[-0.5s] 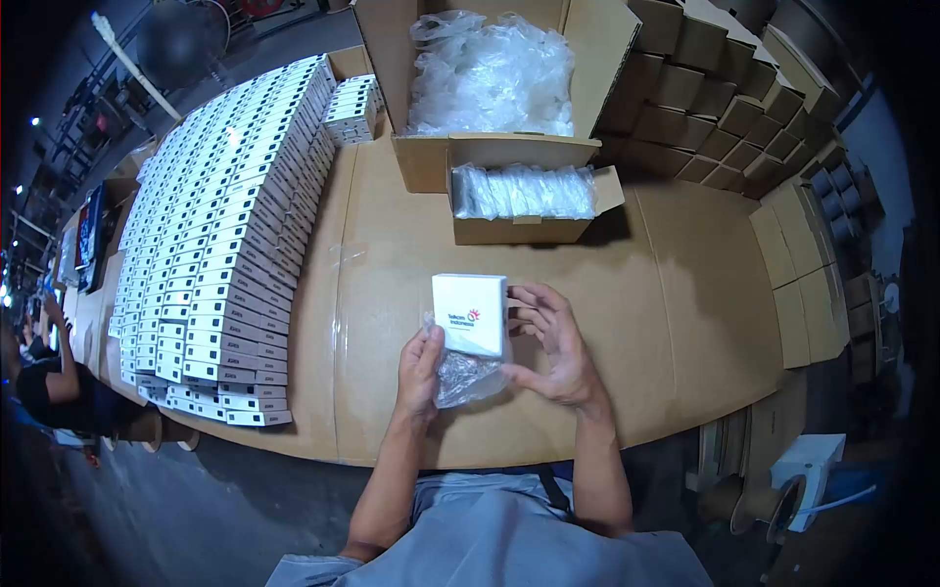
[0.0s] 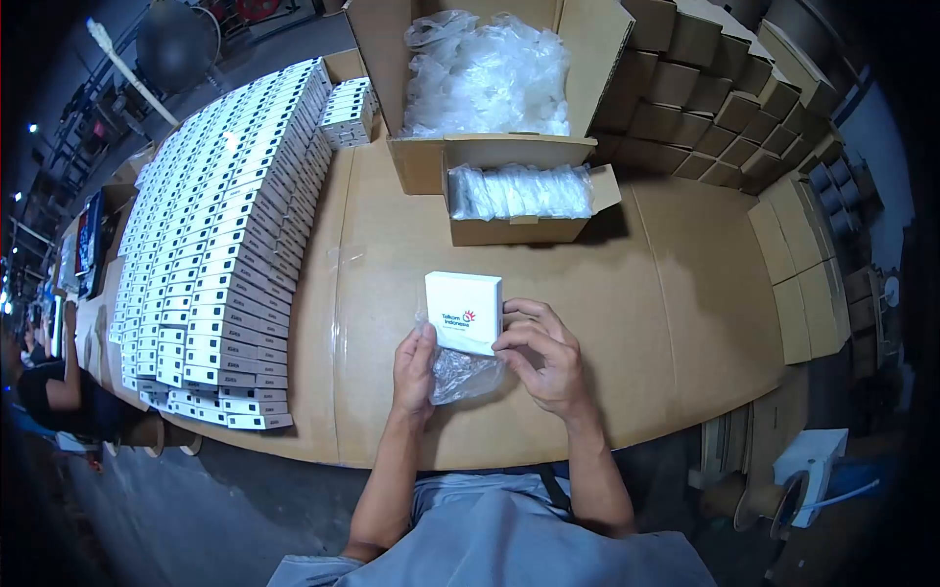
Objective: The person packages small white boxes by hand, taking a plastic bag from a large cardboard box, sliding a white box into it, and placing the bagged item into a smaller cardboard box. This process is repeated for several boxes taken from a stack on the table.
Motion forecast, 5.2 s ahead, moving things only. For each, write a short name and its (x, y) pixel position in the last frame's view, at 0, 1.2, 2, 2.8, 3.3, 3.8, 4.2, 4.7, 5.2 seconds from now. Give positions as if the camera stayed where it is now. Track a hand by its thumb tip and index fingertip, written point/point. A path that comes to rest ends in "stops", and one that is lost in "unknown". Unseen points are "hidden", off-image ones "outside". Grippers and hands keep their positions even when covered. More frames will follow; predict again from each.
small white box with logo: (464, 313) (470, 336) (478, 349) (480, 351) (486, 354) (492, 224) (469, 186) (458, 173) (466, 185)
clear plastic bag: (464, 371) (462, 335) (469, 349) (474, 347) (481, 359) (486, 217) (468, 180) (455, 172) (465, 185)
left hand: (426, 324)/(450, 320) (416, 319)/(443, 298) (458, 346)/(468, 336) (432, 329)/(464, 330) (472, 369)/(474, 342) (430, 288)/(401, 237) (420, 204)/(394, 159) (418, 171)/(435, 180) (417, 164)/(439, 189)
right hand: (504, 354)/(501, 345) (520, 347)/(522, 336) (493, 361)/(490, 343) (495, 368)/(493, 340) (504, 365)/(501, 337) (518, 251)/(525, 232) (477, 217)/(483, 194) (455, 196)/(460, 180) (448, 245)/(462, 188)

